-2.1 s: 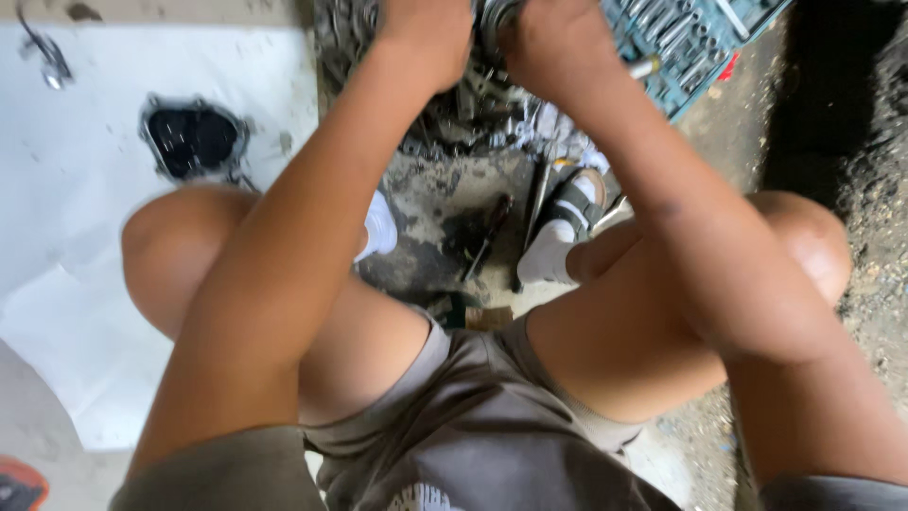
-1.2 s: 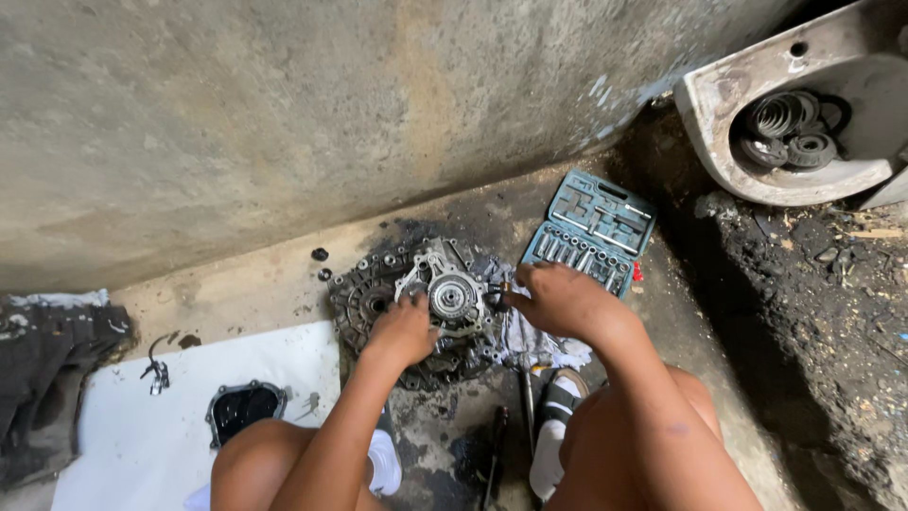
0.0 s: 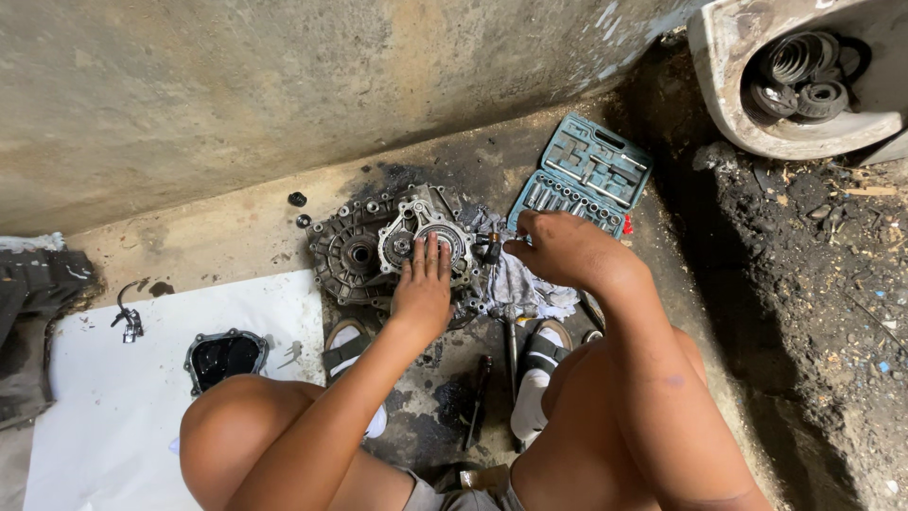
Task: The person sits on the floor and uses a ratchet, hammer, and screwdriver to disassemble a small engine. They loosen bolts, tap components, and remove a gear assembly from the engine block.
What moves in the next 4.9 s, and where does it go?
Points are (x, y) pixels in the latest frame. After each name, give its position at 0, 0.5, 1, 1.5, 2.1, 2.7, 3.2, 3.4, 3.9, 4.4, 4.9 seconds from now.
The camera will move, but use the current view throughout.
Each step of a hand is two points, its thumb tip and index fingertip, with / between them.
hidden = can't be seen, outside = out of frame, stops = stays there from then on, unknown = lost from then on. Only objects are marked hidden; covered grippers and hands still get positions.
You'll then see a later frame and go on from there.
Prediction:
left hand: (451, 301)/(441, 244) (448, 306)/(445, 267) (454, 324)/(446, 289) (459, 329)/(450, 293) (451, 330)/(439, 293) (435, 314)/(429, 287) (462, 320)/(455, 291) (469, 315)/(464, 278) (466, 271)/(445, 229) (442, 295)/(423, 250) (454, 316)/(436, 266)

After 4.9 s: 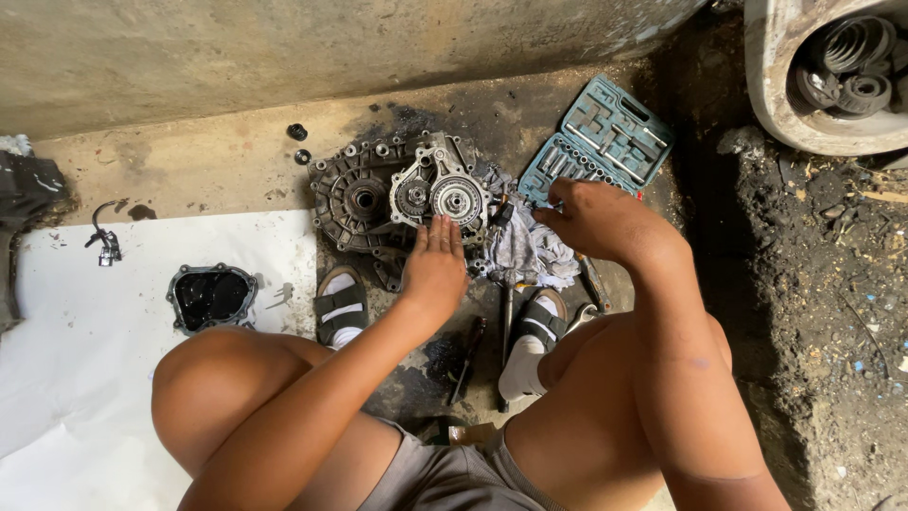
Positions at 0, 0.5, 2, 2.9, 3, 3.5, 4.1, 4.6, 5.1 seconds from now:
small shiny metal socket: (556, 207) (558, 209) (565, 210) (569, 208) (568, 208) (569, 211) (575, 208) (575, 210) (587, 212)
left hand: (465, 277)/(452, 222) (492, 274)/(488, 214) (487, 280)/(476, 224) (465, 233)/(442, 187) (462, 243)/(440, 196) (494, 277)/(479, 220) (460, 227)/(451, 187) (448, 212)/(452, 189) (451, 211)/(453, 192)
right hand: (539, 218)/(559, 209) (542, 217)/(556, 206) (546, 218)/(561, 207) (553, 218)/(567, 206) (552, 218)/(565, 203) (552, 219)/(568, 209) (557, 219)/(576, 207) (558, 219)/(573, 209) (570, 220)/(584, 209)

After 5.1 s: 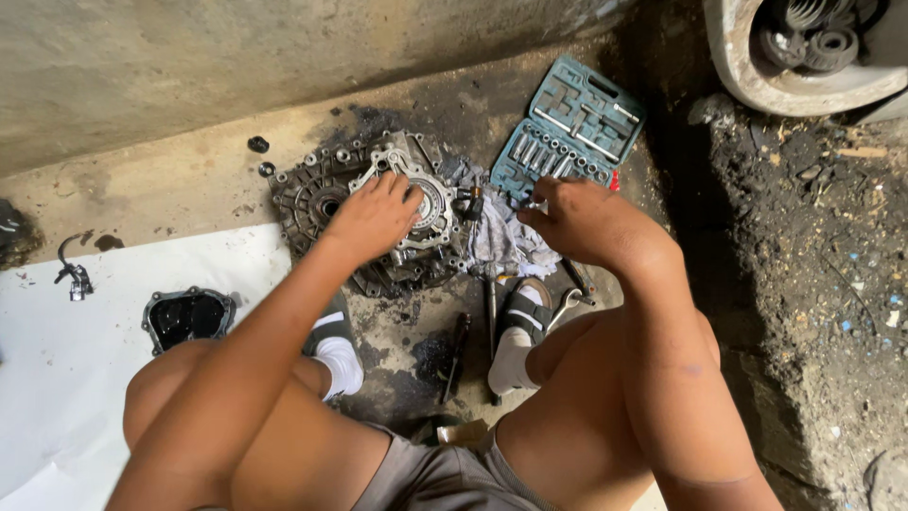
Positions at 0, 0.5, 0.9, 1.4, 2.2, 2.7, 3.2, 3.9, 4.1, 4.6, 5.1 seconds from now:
small shiny metal socket: (539, 206) (544, 202) (531, 206) (522, 212) (539, 216) (541, 214) (535, 215) (518, 225) (516, 225) stops
left hand: (411, 214)/(412, 194) (426, 212)/(413, 194) (424, 209)/(407, 194) (403, 218)/(417, 192) (406, 217)/(412, 187) (401, 220)/(421, 191) (367, 204)/(359, 184) (331, 227)/(311, 208) stops
right hand: (522, 216)/(538, 202) (530, 213)/(544, 199) (514, 219)/(534, 208) (508, 225)/(531, 213) (528, 229)/(545, 214) (530, 230)/(549, 223) (522, 231)/(544, 218) (505, 241)/(525, 224) (505, 241)/(527, 223) (501, 243)/(525, 228) (500, 247)/(523, 234)

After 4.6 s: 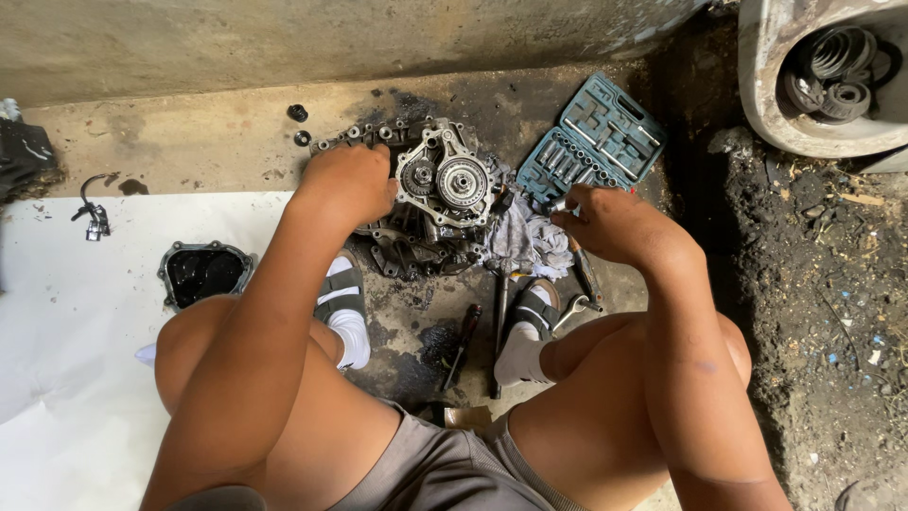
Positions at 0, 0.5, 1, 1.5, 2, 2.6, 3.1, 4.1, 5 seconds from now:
left hand: (391, 186)/(372, 169) (392, 188)/(374, 172) (389, 187)/(371, 172) (388, 186)/(374, 172) (376, 177)/(372, 163) (361, 168)/(345, 155) (363, 172)/(347, 159) (363, 175)/(345, 161) (372, 177)/(354, 164)
right hand: (554, 220)/(573, 212) (550, 225)/(570, 217) (545, 228)/(560, 216) (540, 230)/(554, 222) (470, 195)/(484, 178) (462, 189)/(474, 184) (469, 190)/(473, 175) (450, 180)/(474, 170) (478, 189)/(471, 173)

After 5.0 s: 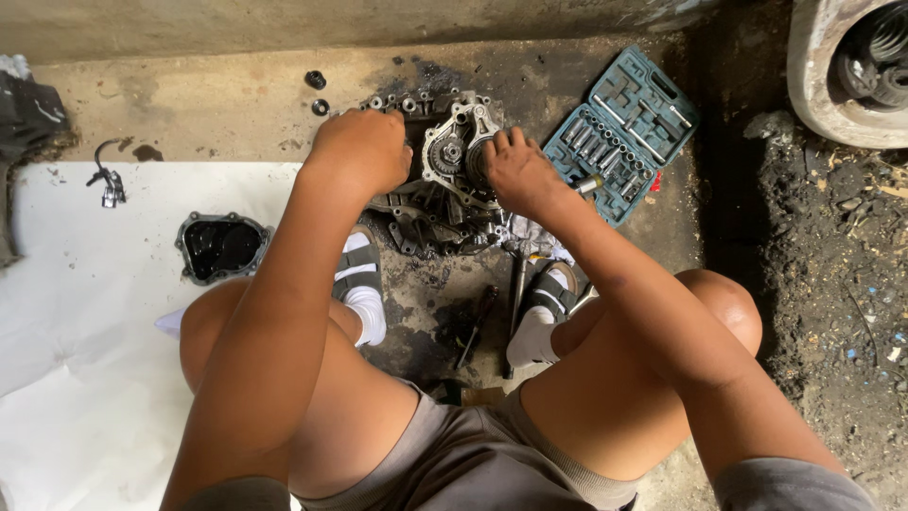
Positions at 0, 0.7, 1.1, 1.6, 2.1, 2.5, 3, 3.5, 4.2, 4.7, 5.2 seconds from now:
orange-handled screwdriver: (530, 174) (530, 174) (530, 174) (530, 174) (530, 174) (530, 174) (527, 171) (577, 181) (468, 308) (461, 255) (457, 232)
left hand: (403, 155)/(383, 141) (399, 158)/(384, 140) (395, 165)/(384, 146) (410, 192)/(391, 176) (392, 203)/(363, 196) (393, 215)/(370, 192) (392, 237)/(370, 206) (421, 233)/(406, 206) (467, 278)/(481, 286) (458, 251)/(464, 245) (458, 224)/(471, 232)
right hand: (508, 170)/(501, 153) (511, 178)/(500, 154) (514, 173)/(519, 150) (523, 252)/(532, 253) (527, 246)/(547, 250) (579, 225)/(581, 230) (522, 183)/(530, 170) (562, 165)/(560, 176) (463, 345)/(477, 288) (494, 294)/(504, 271) (498, 276)/(504, 262)

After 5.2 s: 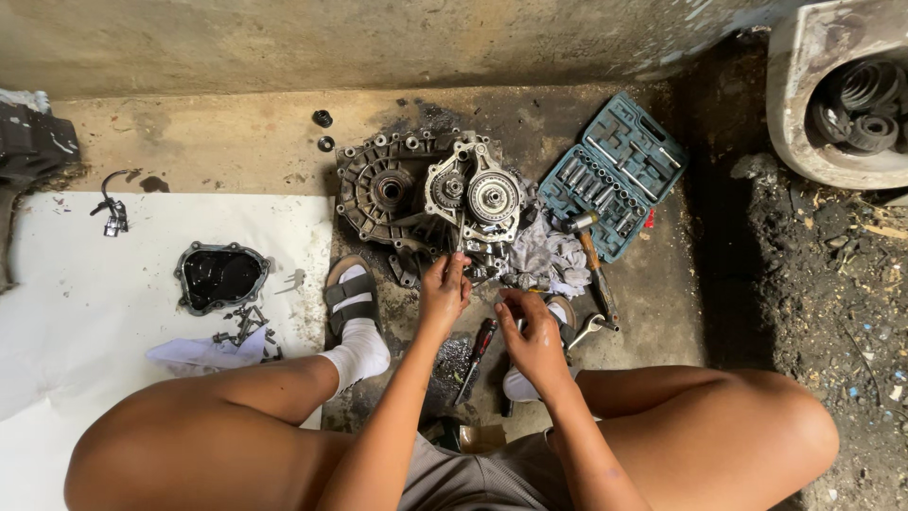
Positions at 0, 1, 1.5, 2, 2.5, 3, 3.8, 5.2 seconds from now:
orange-handled screwdriver: (458, 263) (456, 248) (453, 245) (450, 243) (451, 244) (449, 243) (452, 242) (504, 284)
left hand: (459, 255)/(472, 263) (458, 253)/(469, 267) (455, 253)/(466, 268) (453, 250)/(463, 265) (455, 251)/(465, 262) (452, 251)/(460, 265) (455, 252)/(463, 265) (492, 295)/(497, 302)
right hand: (499, 307)/(505, 292) (461, 208)/(512, 176) (482, 196)/(505, 186) (484, 201)/(504, 184) (485, 200)/(505, 187) (485, 206)/(506, 191) (499, 208)/(507, 189) (496, 287)/(491, 299)

